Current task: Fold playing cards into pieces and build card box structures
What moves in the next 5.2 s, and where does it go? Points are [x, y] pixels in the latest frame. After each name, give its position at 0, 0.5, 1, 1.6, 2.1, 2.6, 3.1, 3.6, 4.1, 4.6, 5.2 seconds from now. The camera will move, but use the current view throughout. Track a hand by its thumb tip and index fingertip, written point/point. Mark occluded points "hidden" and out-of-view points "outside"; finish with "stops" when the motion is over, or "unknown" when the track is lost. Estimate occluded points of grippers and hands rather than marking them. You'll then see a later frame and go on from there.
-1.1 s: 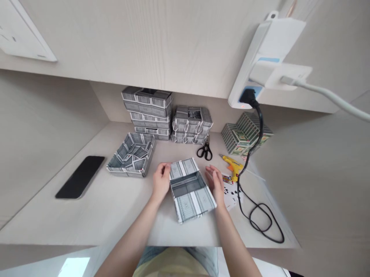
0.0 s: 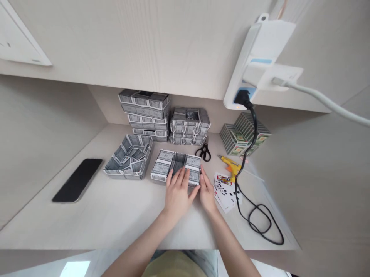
gray playing-card box with a central opening: [176, 167] [171, 158] [168, 151] stops
black-handled scissors: [204, 150] [204, 150] [204, 150] [204, 150] [204, 150] [204, 150] [203, 148] [201, 162] [201, 168] [197, 169] [185, 181]
jack playing card with gray back: [223, 179] [223, 179] [223, 177] [216, 177] [191, 178] [190, 183] [184, 186] [179, 176] [178, 179] [180, 177] [162, 156]
left hand: [197, 187]/[192, 170] [194, 172]/[194, 158] [191, 180]/[197, 179] [183, 173]/[186, 172] [191, 171]/[193, 171] [192, 177]/[193, 176] [187, 179]/[185, 182] [180, 177]/[179, 173] [178, 175]/[181, 170] [179, 175]/[178, 165] [165, 163]/[165, 165]
right hand: [202, 177]/[201, 167] [198, 179]/[194, 174] [213, 179]/[218, 169] [214, 178]/[215, 170] [200, 182]/[196, 178] [208, 166]/[204, 167] [200, 155]/[207, 153] [202, 167]/[204, 164] [201, 173]/[198, 170] [204, 181]/[197, 168] [196, 190]/[182, 183]

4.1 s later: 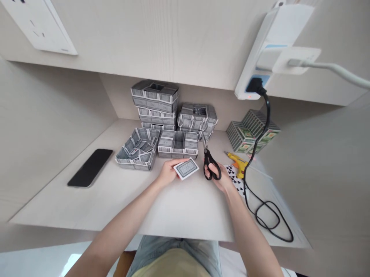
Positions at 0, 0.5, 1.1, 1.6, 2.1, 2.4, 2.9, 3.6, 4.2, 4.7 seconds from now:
black-handled scissors: [209, 160] [206, 160] [194, 171] [189, 174] stops
jack playing card with gray back: [186, 168] [189, 168] [172, 145] [176, 149] stops
left hand: [185, 166]/[188, 162] [187, 167]/[186, 158] [174, 153]/[173, 156] [174, 154]/[176, 159] [175, 154]/[177, 159] [175, 155]/[177, 160] stops
right hand: [209, 166]/[205, 163] [212, 171]/[204, 160] [204, 179]/[189, 174] [198, 183]/[184, 177] [198, 183]/[184, 176] [198, 181]/[183, 176] [198, 181]/[183, 176] [196, 182]/[183, 177] [195, 181]/[182, 176] [193, 182]/[182, 176]

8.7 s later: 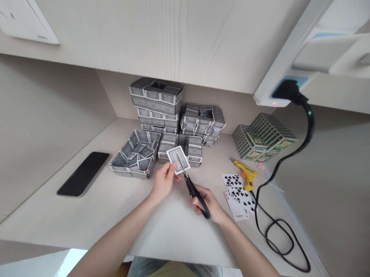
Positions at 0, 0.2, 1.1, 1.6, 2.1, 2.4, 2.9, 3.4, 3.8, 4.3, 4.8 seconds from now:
left hand: [177, 165]/[178, 172] [176, 164]/[178, 170] [173, 164]/[175, 171] [173, 164]/[175, 171] [174, 164]/[175, 171] [171, 164]/[174, 170] [170, 162]/[173, 163] stops
right hand: [193, 199]/[185, 188] [193, 200]/[184, 188] [195, 203]/[184, 192] [193, 204]/[184, 192] [193, 203]/[184, 193] [193, 204]/[184, 193] [193, 205]/[184, 193] [192, 204]/[183, 193] [191, 204]/[182, 193] [190, 204]/[182, 193] [193, 207]/[184, 193]

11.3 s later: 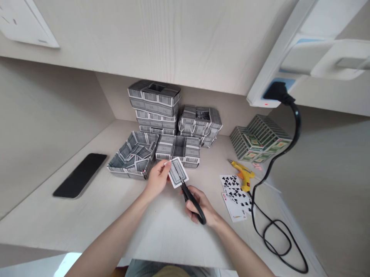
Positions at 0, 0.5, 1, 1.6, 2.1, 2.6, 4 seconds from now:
black-handled scissors: [189, 196] [188, 196] [189, 192] [222, 167] [217, 171] [213, 174] [216, 188]
jack playing card with gray back: [177, 172] [177, 173] [176, 178] [177, 174] [170, 165] [167, 164] [170, 169]
narrow gray playing-card strip: hidden hidden hidden [180, 182] [180, 182] [180, 182] [182, 160]
left hand: [172, 164]/[173, 169] [172, 163]/[173, 169] [175, 166]/[175, 171] [175, 167]/[175, 169] [171, 165]/[170, 164] [170, 166]/[170, 165] [166, 167]/[163, 179]
right hand: [187, 202]/[182, 195] [184, 203]/[182, 196] [185, 199]/[183, 194] [221, 178]/[227, 168] [222, 182]/[227, 172] [218, 184]/[221, 173] [183, 165]/[183, 167]

